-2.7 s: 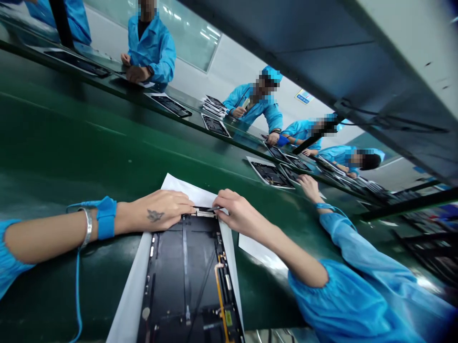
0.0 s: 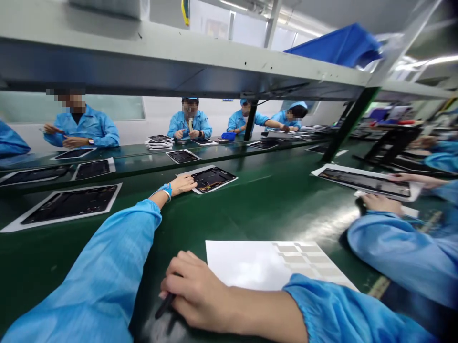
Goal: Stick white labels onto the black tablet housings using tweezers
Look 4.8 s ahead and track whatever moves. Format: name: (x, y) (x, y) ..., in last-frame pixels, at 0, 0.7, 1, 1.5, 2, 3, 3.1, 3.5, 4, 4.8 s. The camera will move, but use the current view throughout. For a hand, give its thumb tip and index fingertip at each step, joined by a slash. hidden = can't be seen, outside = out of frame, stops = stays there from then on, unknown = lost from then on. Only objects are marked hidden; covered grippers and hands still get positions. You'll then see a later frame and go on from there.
black tablet housing on white sheet: (210, 178) (137, 226) (145, 270) outside stops
black tweezers: (165, 305) (168, 285) (361, 245) (353, 254) (297, 253) (292, 248) (288, 239) (235, 237) (179, 240) (180, 239)
small white label: hidden hidden hidden hidden hidden (266, 261) (261, 254) (209, 258) (166, 268) (167, 268)
left hand: (193, 188)/(196, 188) (116, 245)/(137, 237) unknown
right hand: (169, 291)/(162, 297) (159, 302)/(154, 276) (337, 242)/(298, 220) (344, 250)/(323, 248) (286, 251)/(283, 258) (280, 239)/(283, 254) (284, 234)/(284, 247) (229, 235)/(230, 241) (168, 238)/(179, 249) (169, 238)/(182, 251)

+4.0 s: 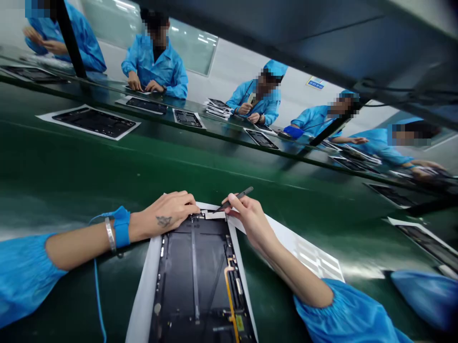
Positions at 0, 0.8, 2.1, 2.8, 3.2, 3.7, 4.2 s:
black tweezers: (233, 200) (235, 200) (228, 208) (229, 209) (245, 204) stops
left hand: (189, 209)/(197, 215) (190, 210)/(197, 215) (188, 212)/(201, 215) (189, 212)/(199, 216) (190, 213)/(208, 216) (189, 213)/(207, 216) (202, 215)/(220, 215)
right hand: (228, 193)/(227, 207) (228, 194)/(230, 210) (218, 207)/(213, 210) (220, 207)/(215, 214) (237, 198)/(232, 207) (236, 199)/(231, 208) (236, 201)/(228, 203)

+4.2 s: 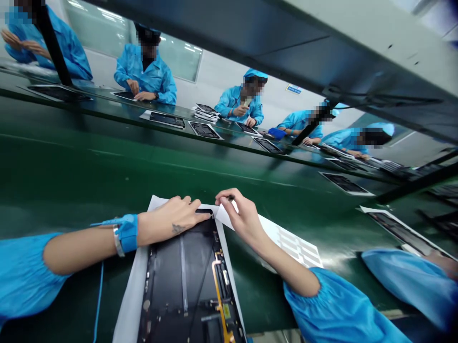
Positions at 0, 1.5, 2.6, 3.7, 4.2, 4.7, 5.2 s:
black tablet housing on white sheet: (188, 281) (188, 281) (188, 281) (175, 257) (161, 132) (142, 137) (142, 137)
black tweezers: (228, 199) (221, 223) (219, 216) (223, 199) (232, 195) (225, 194) (233, 178)
left hand: (191, 215)/(208, 214) (177, 216)/(188, 217) (176, 214)/(188, 216) (172, 194)/(166, 202) (142, 116)/(136, 112) (187, 166)/(191, 156) (202, 202)/(207, 191)
right hand: (220, 198)/(214, 201) (215, 222)/(207, 224) (215, 215)/(207, 219) (216, 195)/(209, 197) (226, 188)/(217, 192) (219, 190)/(213, 194) (226, 178)/(223, 179)

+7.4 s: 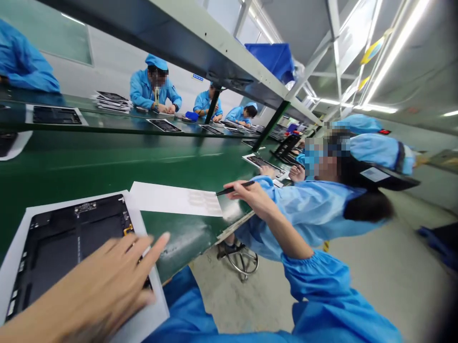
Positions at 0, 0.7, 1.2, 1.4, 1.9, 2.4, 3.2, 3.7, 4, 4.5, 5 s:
black tablet housing on white sheet: (79, 252) (104, 269) stops
black tweezers: (235, 188) (228, 196) (226, 196) (225, 196) (236, 182) (117, 178) (121, 182) (120, 182) (119, 181) (120, 182) (121, 189)
small white label: hidden hidden hidden (211, 208) (215, 191) (102, 202) stops
left hand: (147, 287)/(159, 245) (212, 228)/(214, 216) (209, 227)/(216, 217) (208, 227)/(216, 217) (177, 205)/(184, 191) (87, 214)/(98, 214) (84, 217)/(102, 218) (84, 218)/(102, 219) (83, 217)/(103, 219) (85, 215)/(107, 213) (86, 218)/(109, 212)
right hand: (231, 184)/(223, 189) (221, 194)/(220, 203) (219, 194)/(220, 204) (219, 195)/(220, 203) (232, 178)/(228, 183) (102, 175)/(116, 188) (107, 179)/(120, 192) (106, 180)/(120, 192) (106, 179)/(122, 193) (106, 180)/(120, 192) (109, 187)/(115, 196)

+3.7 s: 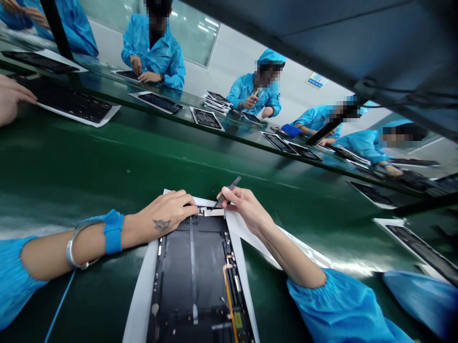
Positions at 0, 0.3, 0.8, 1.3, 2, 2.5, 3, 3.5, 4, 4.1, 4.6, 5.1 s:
black tweezers: (227, 192) (227, 192) (227, 192) (227, 201) (225, 207) (243, 203) (242, 204) (246, 199) (212, 207) (210, 208) (214, 212) (221, 225)
left hand: (184, 210)/(194, 216) (185, 209)/(194, 216) (187, 208)/(200, 213) (185, 210)/(200, 212) (184, 209)/(199, 210) (184, 208)/(205, 211) (182, 208)/(204, 212) (192, 213)/(214, 211) (184, 212)/(197, 212) stops
right hand: (220, 187)/(219, 200) (220, 187)/(221, 202) (220, 187)/(219, 200) (221, 197)/(216, 204) (216, 204)/(209, 209) (241, 198)/(233, 205) (238, 198)/(231, 207) (243, 195)/(233, 199) (211, 209)/(210, 215) (207, 209)/(207, 215) (218, 211)/(216, 216) (218, 226)/(208, 222)

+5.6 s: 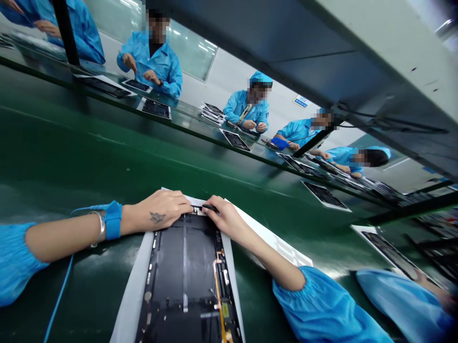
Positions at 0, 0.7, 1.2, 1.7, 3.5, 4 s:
black tablet housing on white sheet: (188, 279) (188, 279) (184, 252) hidden hidden (165, 130)
black tweezers: (210, 207) (229, 206) (246, 206) (258, 201) (244, 189) (224, 208)
small white label: (200, 209) (200, 209) (209, 203) hidden hidden hidden
left hand: (179, 211)/(188, 212) (176, 202)/(193, 204) (184, 184)/(175, 189) unknown
right hand: (204, 208)/(202, 213) (220, 205)/(208, 204) (239, 199)/(230, 197) (252, 193)/(240, 191) (235, 187)/(233, 190) (219, 207)/(213, 203)

